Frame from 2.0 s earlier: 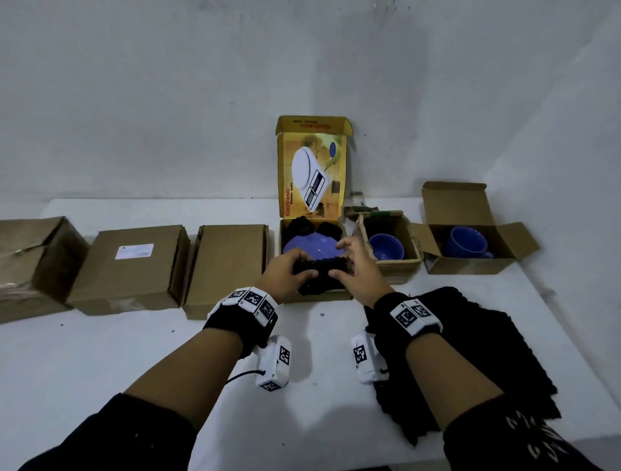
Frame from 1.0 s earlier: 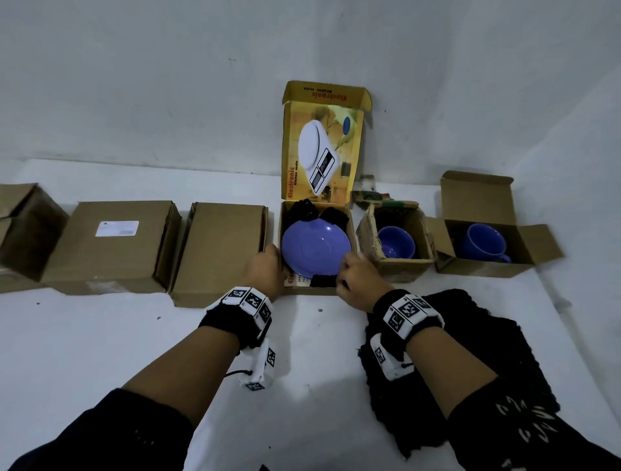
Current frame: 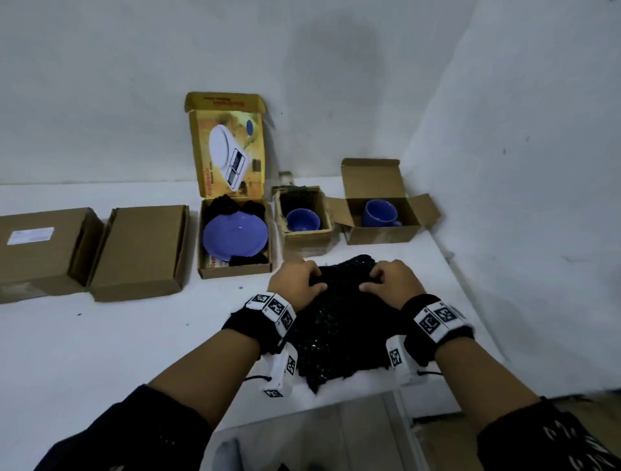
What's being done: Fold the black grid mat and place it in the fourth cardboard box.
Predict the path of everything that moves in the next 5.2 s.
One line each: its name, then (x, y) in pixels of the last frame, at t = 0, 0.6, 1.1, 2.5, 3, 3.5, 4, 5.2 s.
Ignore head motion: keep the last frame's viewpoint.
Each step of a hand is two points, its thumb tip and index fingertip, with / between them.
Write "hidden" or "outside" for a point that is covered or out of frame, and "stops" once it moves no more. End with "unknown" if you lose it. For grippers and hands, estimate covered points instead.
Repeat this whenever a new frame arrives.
black grid mat: (342, 311) (345, 309) (348, 295) (248, 240) (210, 237) (212, 219) (213, 219) (232, 261)
left hand: (325, 284)/(318, 275) (337, 306)/(313, 281) (334, 278)/(326, 277) (233, 239)/(233, 216) (204, 221)/(203, 216) (198, 207)/(194, 203) (207, 227)/(203, 218) (226, 262)/(224, 259)
right hand: (359, 286)/(372, 277) (368, 313)/(374, 306) (378, 291)/(385, 282) (265, 209)/(263, 203) (214, 223)/(217, 213) (207, 204)/(213, 196) (211, 214)/(223, 196) (263, 258)/(274, 260)

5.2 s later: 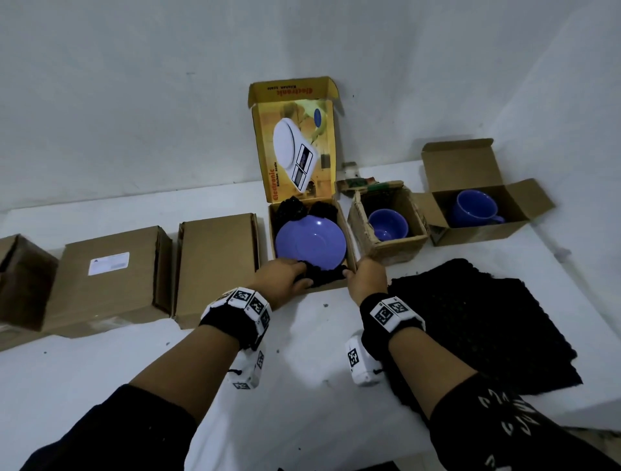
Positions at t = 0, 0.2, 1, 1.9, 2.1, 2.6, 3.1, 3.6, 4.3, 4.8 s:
black grid mat: (310, 274) (313, 273) (306, 276) (294, 279) (303, 279) (303, 279) (303, 279) hidden hidden hidden
black grid mat: (480, 325) (480, 325) (480, 325) (480, 325) (486, 348) (509, 345) (529, 333) (448, 290) (303, 252) (304, 239)
left hand: (310, 279)/(304, 273) (308, 274)/(302, 271) (311, 299)/(304, 294) (361, 273)/(350, 264) (446, 298)/(429, 281) (473, 302)/(465, 285) (482, 269)/(485, 258) (406, 245)/(396, 226) (287, 233)/(255, 209) (296, 244)/(278, 212)
right hand: (345, 269)/(356, 269) (345, 269)/(358, 266) (345, 269)/(358, 264) (386, 264)/(384, 270) (474, 289)/(477, 279) (495, 321)/(505, 295) (498, 286)/(494, 262) (429, 237)/(434, 219) (322, 236)/(336, 199) (333, 234)/(325, 207)

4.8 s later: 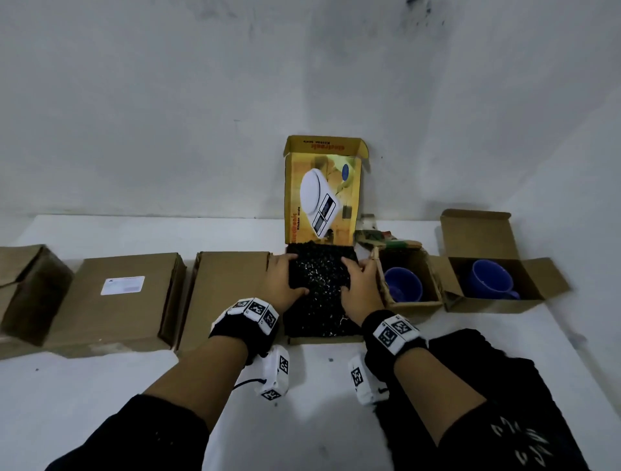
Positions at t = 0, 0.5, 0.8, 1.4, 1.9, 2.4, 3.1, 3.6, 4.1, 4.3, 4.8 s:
cardboard box with yellow-lined lid: (322, 294) (322, 294) (322, 294) (322, 294) (322, 294) (322, 294) (328, 279) (332, 299) (329, 301) stops
left hand: (309, 291)/(296, 256) (312, 302)/(301, 264) (314, 316)/(309, 278) (313, 325)/(302, 276) (313, 327)/(302, 274) (312, 324)/(303, 281) (294, 152)/(281, 154) (278, 232)/(293, 247) (298, 312)/(288, 304) (298, 311)/(286, 304) (301, 320)/(287, 307)
right hand: (347, 287)/(343, 259) (321, 320)/(332, 303) (337, 325)/(338, 294) (327, 325)/(336, 295) (318, 287)/(326, 260) (320, 270)/(321, 265) (363, 150)/(371, 147) (383, 240)/(373, 239) (365, 327)/(367, 307) (363, 327)/(365, 307) (357, 331)/(362, 309)

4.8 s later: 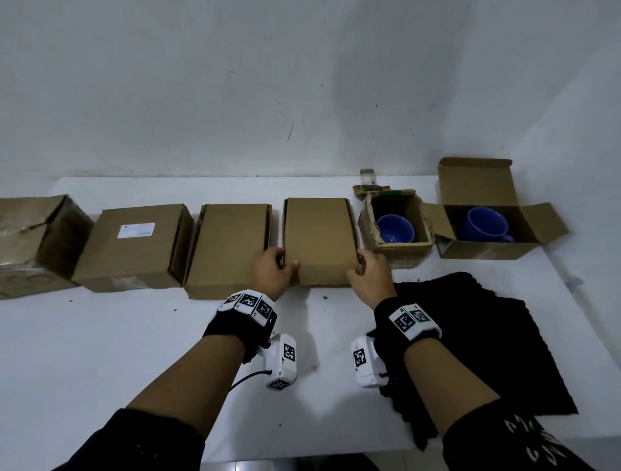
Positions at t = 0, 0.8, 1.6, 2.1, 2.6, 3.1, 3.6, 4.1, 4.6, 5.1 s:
cardboard box with yellow-lined lid: (320, 242) (321, 245) (321, 245) (320, 244) (319, 245) (319, 244) (318, 243) (318, 243) (309, 238) (308, 238)
left hand: (296, 260)/(285, 251) (295, 274)/(290, 259) (289, 279)/(282, 269) (285, 278)/(284, 269) (286, 277)/(289, 288) (284, 281)/(288, 287) (284, 280)/(286, 289) (285, 282)/(276, 274) (273, 274)/(274, 255) (269, 287)/(274, 273)
right hand: (349, 270)/(355, 252) (360, 279)/(360, 274) (359, 283)/(355, 285) (362, 276)/(354, 254) (361, 277)/(354, 255) (360, 278)/(353, 256) (360, 278)/(353, 255) (360, 278)/(352, 256) (341, 276)/(338, 257) (347, 277)/(338, 262)

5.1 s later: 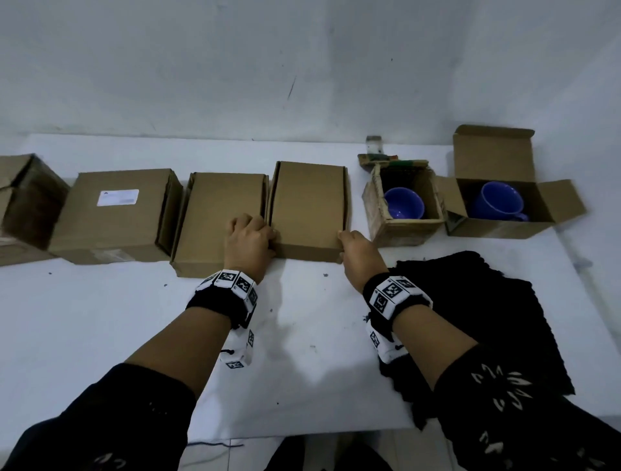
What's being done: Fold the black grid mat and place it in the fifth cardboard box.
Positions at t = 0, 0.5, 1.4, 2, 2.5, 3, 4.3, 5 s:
black grid mat: (475, 316) (441, 335) (481, 326) (453, 241) (422, 236) (425, 199) (406, 183) (403, 189)
left hand: (266, 262)/(271, 248) (416, 280)/(408, 264) (486, 290)/(482, 282) (472, 238)/(422, 202) (440, 227)/(423, 200) (442, 196)/(424, 180) (378, 194)/(367, 188) (382, 192)/(365, 185)
right hand: (350, 254)/(340, 237) (444, 272)/(449, 273) (500, 290)/(506, 265) (490, 211)/(496, 194) (445, 238)/(448, 205) (439, 202)/(436, 189) (400, 199)/(405, 190) (401, 191)/(398, 181)

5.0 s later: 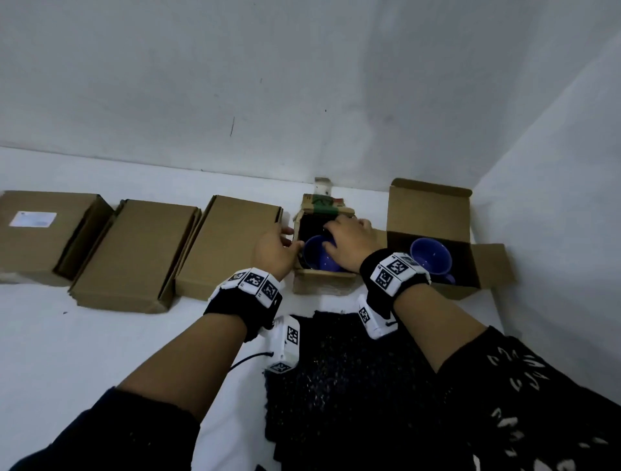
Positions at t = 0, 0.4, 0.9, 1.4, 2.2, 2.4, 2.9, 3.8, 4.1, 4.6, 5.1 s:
black grid mat: (332, 236) (345, 231) stops
black grid mat: (349, 388) (349, 388) (348, 370) (345, 362) (330, 278) (330, 259) (329, 239) (314, 235) (315, 238) (312, 240) (308, 243)
left hand: (302, 239)/(289, 229) (334, 299)/(332, 292) (335, 361)/(328, 338) (348, 341)/(341, 329) (320, 267)/(315, 259) (328, 246)/(329, 249) (322, 230)/(320, 231) (322, 232)/(315, 216) (319, 230)/(315, 229) (328, 236)/(323, 225) (345, 383)/(335, 338)
right hand: (323, 239)/(325, 228) (347, 313)/(355, 310) (362, 385)/(371, 380) (370, 345)/(371, 338) (342, 283)/(348, 271) (334, 266)/(343, 248) (344, 241)/(350, 231) (354, 254)/(360, 241) (354, 255)/(359, 240) (359, 251)/(364, 253) (371, 383)/(398, 370)

